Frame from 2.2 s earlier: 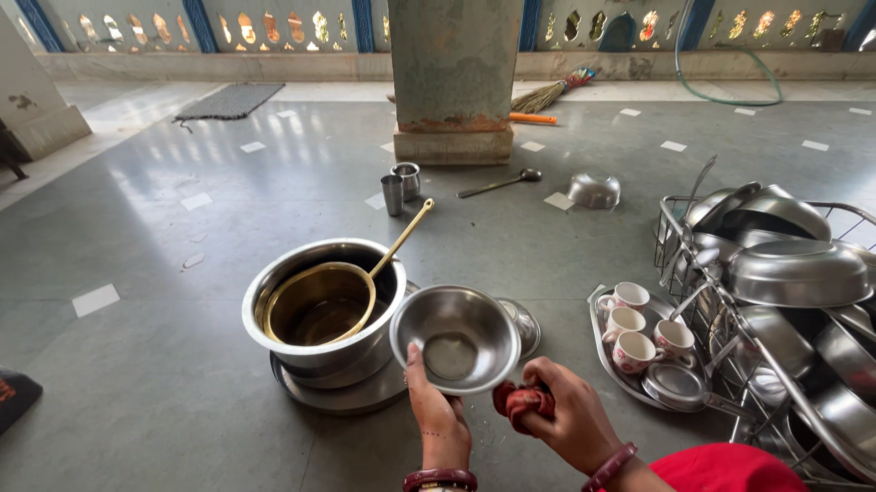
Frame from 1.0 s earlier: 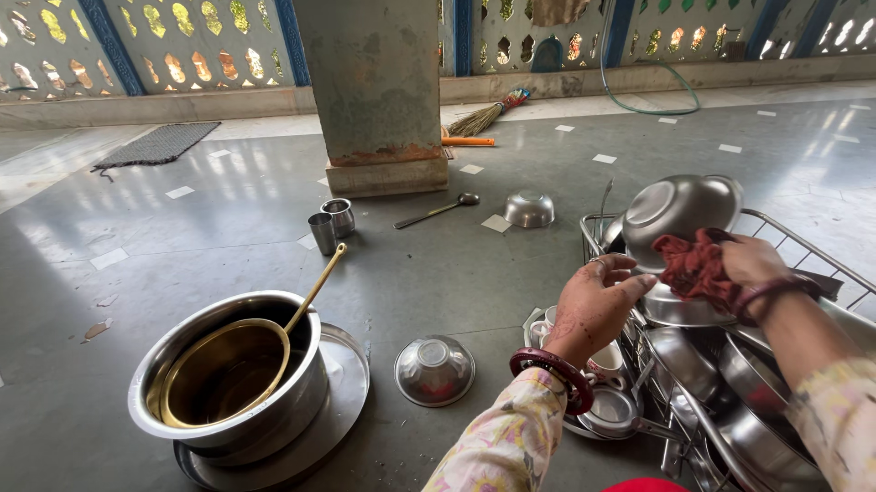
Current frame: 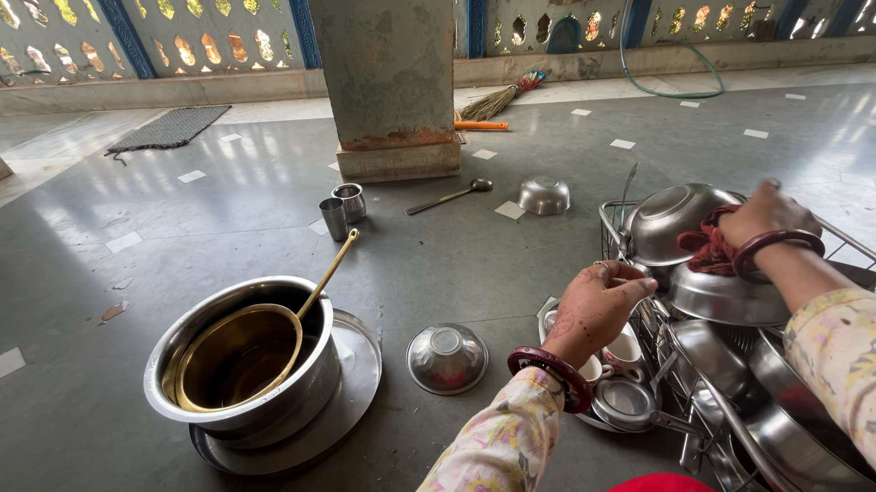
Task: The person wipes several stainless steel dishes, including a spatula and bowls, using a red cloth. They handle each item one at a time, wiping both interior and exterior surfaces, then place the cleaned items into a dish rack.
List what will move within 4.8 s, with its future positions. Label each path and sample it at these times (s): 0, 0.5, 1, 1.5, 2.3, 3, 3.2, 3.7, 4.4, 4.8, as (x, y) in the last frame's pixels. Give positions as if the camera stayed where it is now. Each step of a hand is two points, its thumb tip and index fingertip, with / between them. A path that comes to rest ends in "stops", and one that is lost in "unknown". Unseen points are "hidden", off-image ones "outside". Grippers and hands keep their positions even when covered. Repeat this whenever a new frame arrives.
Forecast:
small faceted steel bowl: (446, 358) (446, 358) (446, 358) (446, 358) (431, 345) (427, 340) (435, 367) (353, 404) (342, 378) (333, 380)
red cloth: (709, 243) (677, 267) (497, 374) (482, 402) (480, 411) (488, 368) (420, 355) (376, 357) (439, 367) (406, 407)
left hand: (653, 284)/(642, 282) (607, 295)/(607, 295) (476, 342)/(477, 346) (430, 384)/(404, 367) (445, 351)/(409, 349) (421, 356)/(427, 343) (408, 369)/(433, 362) (330, 389)/(373, 373) (331, 390)/(350, 408) (320, 396)/(328, 381)
right hand: (719, 221)/(769, 193) (675, 237)/(669, 215) (497, 345)/(491, 342) (480, 386)/(480, 338) (479, 395)/(472, 355) (493, 344)/(495, 340) (426, 412)/(416, 384) (376, 424)/(373, 379) (437, 351)/(421, 354) (415, 396)/(415, 378)

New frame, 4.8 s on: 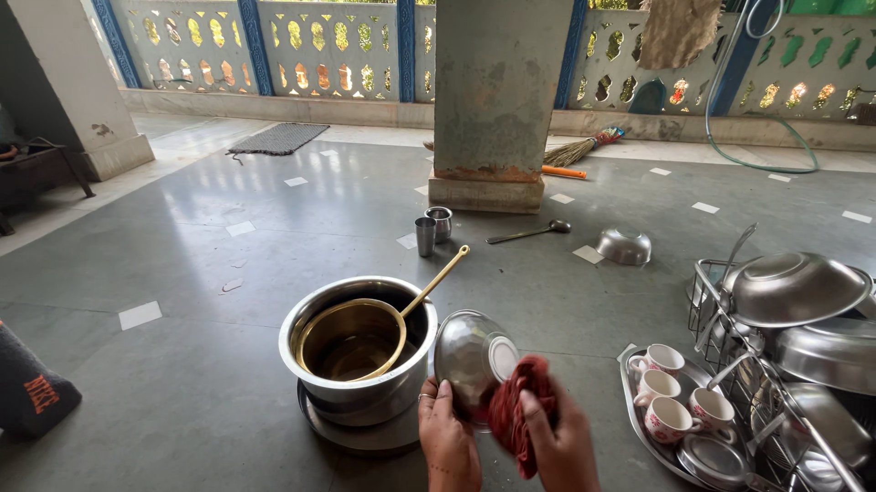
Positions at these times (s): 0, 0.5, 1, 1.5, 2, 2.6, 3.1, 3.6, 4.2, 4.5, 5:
small faceted steel bowl: (476, 364) (486, 391) (510, 362) (488, 374) (486, 369) (492, 400) (526, 398) (529, 395) (529, 381) (528, 418) (510, 417)
red cloth: (519, 407) (489, 355) (470, 383) (523, 332) (536, 390) (493, 343) (590, 389) (571, 444) (502, 391) (523, 426) (498, 427)
left hand: (442, 382)/(448, 371) (441, 375)/(471, 371) (436, 375)/(477, 366) (442, 382)/(458, 379) (433, 398)/(457, 374) (453, 387)/(472, 383) (455, 389)/(473, 385) (501, 388)/(499, 391) (498, 391)/(490, 373) (494, 399)/(489, 386) (476, 396)/(462, 391)
right hand: (530, 397)/(527, 383) (483, 369)/(487, 337) (470, 427)/(459, 399) (525, 337)/(510, 327) (530, 394)/(536, 376) (498, 363)/(494, 339) (604, 343)/(571, 374) (494, 457)/(491, 410) (508, 454)/(497, 412) (535, 462)/(513, 429) (517, 467)/(492, 444)

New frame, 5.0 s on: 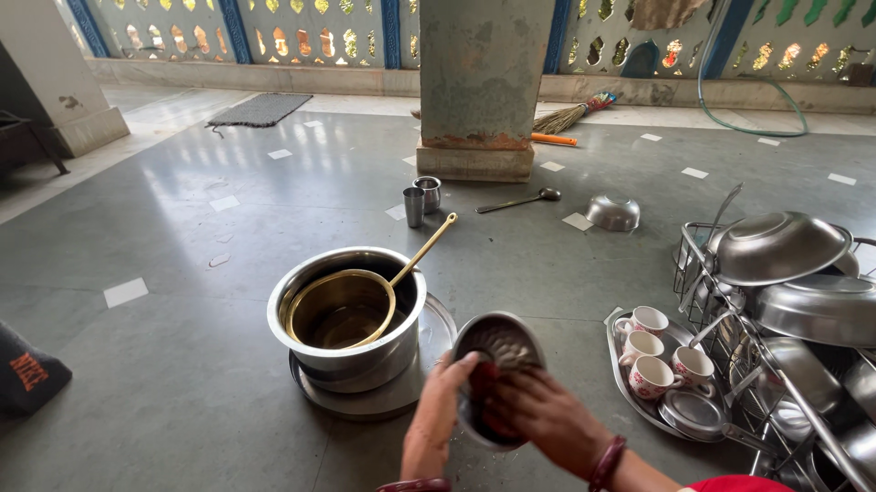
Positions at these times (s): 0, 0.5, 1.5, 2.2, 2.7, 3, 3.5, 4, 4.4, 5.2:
small faceted steel bowl: (498, 372) (501, 362) (496, 342) (523, 360) (506, 354) (499, 339) (522, 351) (511, 360) (505, 365) (530, 381)
red cloth: (487, 383) (483, 381) (480, 356) (499, 338) (509, 325) (487, 390) (495, 358) (506, 324) (501, 336) (488, 328)
left hand: (466, 354)/(453, 351) (462, 350)/(473, 341) (474, 352)/(457, 333) (476, 346)/(486, 341) (472, 341)/(470, 337) (450, 343)/(466, 340) (458, 344)/(484, 331) (458, 341)/(483, 332) (461, 342)/(473, 341) (485, 375)/(492, 353)
right hand: (506, 419)/(481, 399) (504, 416)/(475, 392) (494, 410)/(478, 379) (501, 365)/(496, 331) (520, 341)/(520, 311) (483, 394)/(477, 372) (488, 355)/(481, 319) (524, 339)/(511, 313) (510, 329)/(505, 311) (503, 334)/(491, 309)

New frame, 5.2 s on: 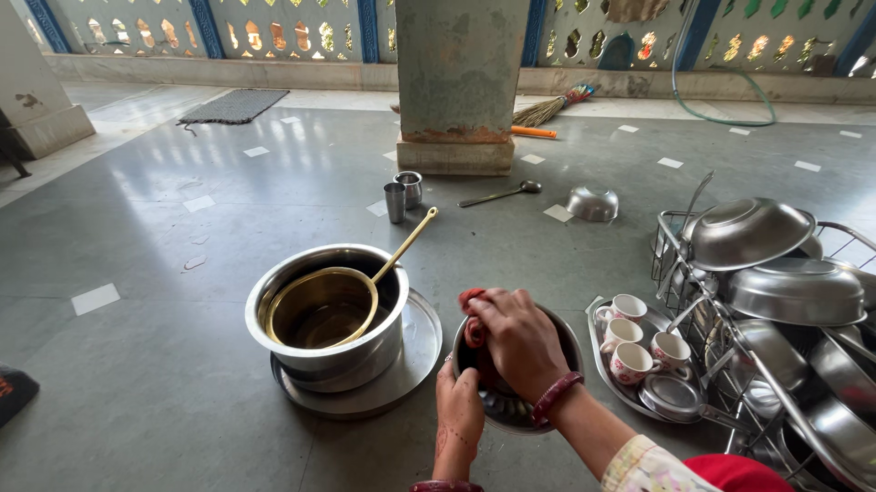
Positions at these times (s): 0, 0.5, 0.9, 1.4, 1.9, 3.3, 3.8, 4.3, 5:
small faceted steel bowl: (516, 372) (501, 355) (493, 353) (487, 340) (499, 335) (483, 337) (480, 341) (481, 339) (488, 345)
red cloth: (474, 320) (500, 351) (510, 387) (495, 361) (493, 392) (492, 335) (494, 361) (462, 330) (501, 357)
left hand: (472, 368)/(478, 345) (459, 344)/(462, 339) (444, 339)/(450, 329) (443, 334)/(450, 323) (445, 336)/(457, 325) (447, 336)/(444, 310) (439, 341)/(434, 325) (444, 343)/(437, 328) (457, 347)/(439, 324)
right hand: (489, 326)/(477, 301) (511, 349)/(513, 324) (523, 388)/(498, 380) (500, 370)/(496, 355) (486, 376)/(473, 346) (503, 368)/(495, 332) (509, 375)/(497, 348) (478, 373)/(472, 328) (511, 395)/(500, 365)

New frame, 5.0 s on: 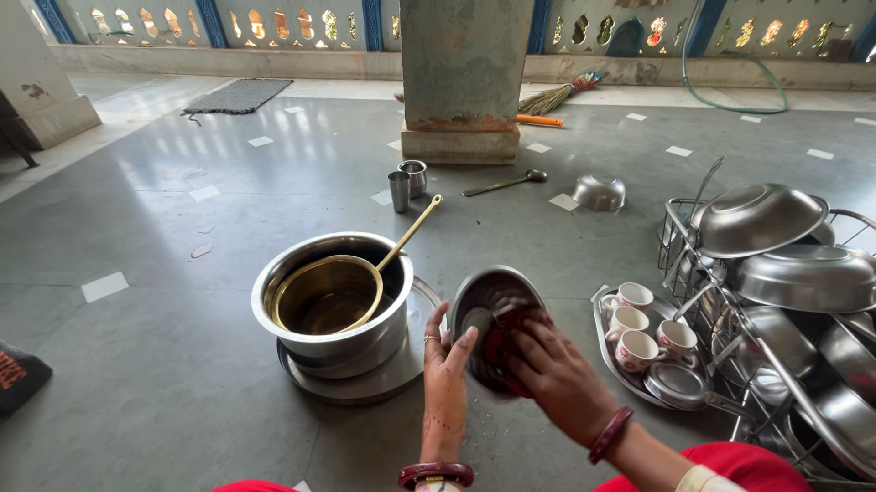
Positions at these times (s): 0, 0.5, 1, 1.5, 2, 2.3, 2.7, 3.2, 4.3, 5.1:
small faceted steel bowl: (497, 329) (521, 344) (505, 351) (496, 351) (495, 331) (489, 325) (482, 336) (507, 350) (494, 337) (482, 329)
red cloth: (511, 342) (518, 360) (498, 368) (484, 378) (482, 374) (488, 353) (469, 371) (487, 351) (466, 351) (529, 336)
left hand: (466, 331)/(449, 309) (493, 335)/(483, 312) (473, 339)/(469, 330) (464, 339)/(461, 331) (464, 327)/(465, 314) (462, 325)/(453, 309) (451, 326)/(449, 308) (467, 335)/(467, 324) (436, 334)/(475, 331) (436, 350)/(456, 344)
right hand: (520, 379)/(509, 349) (528, 395)/(513, 365) (516, 395)/(503, 375) (497, 407)/(483, 382) (486, 402)/(475, 377) (514, 379)/(496, 355) (483, 400)/(462, 371) (483, 425)/(470, 352) (474, 401)/(461, 366) (505, 373)/(523, 336)

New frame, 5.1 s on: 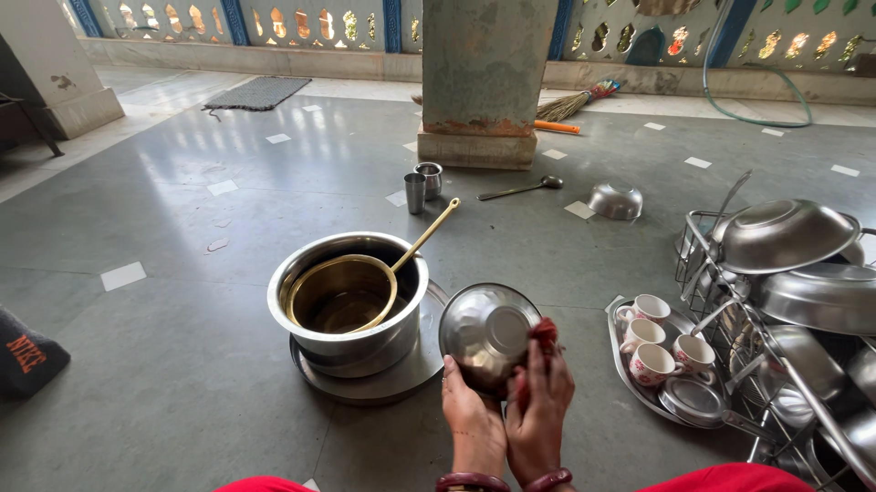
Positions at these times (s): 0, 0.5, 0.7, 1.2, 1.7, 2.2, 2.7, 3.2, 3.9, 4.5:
small faceted steel bowl: (490, 338) (491, 359) (497, 350) (502, 349) (522, 374) (505, 343) (495, 331) (502, 330) (502, 361) (517, 359)
red cloth: (538, 347) (485, 302) (560, 320) (536, 363) (505, 394) (483, 392) (478, 385) (487, 388) (502, 399) (518, 346)
left hand: (443, 358)/(462, 352) (456, 340)/(485, 336) (439, 343)/(458, 338) (482, 351)/(493, 348) (488, 354)/(496, 363) (468, 343)/(476, 340) (463, 340)/(468, 331) (474, 348)/(469, 326) (459, 353)/(480, 363) (480, 345)/(495, 338)
right hand: (513, 384)/(532, 347) (495, 339)/(488, 315) (552, 303)/(538, 307) (499, 367)/(498, 349) (519, 425)/(500, 384) (497, 414)/(481, 384) (485, 408)/(468, 377) (493, 414)/(479, 382) (504, 409)/(494, 388) (537, 371)/(516, 327)

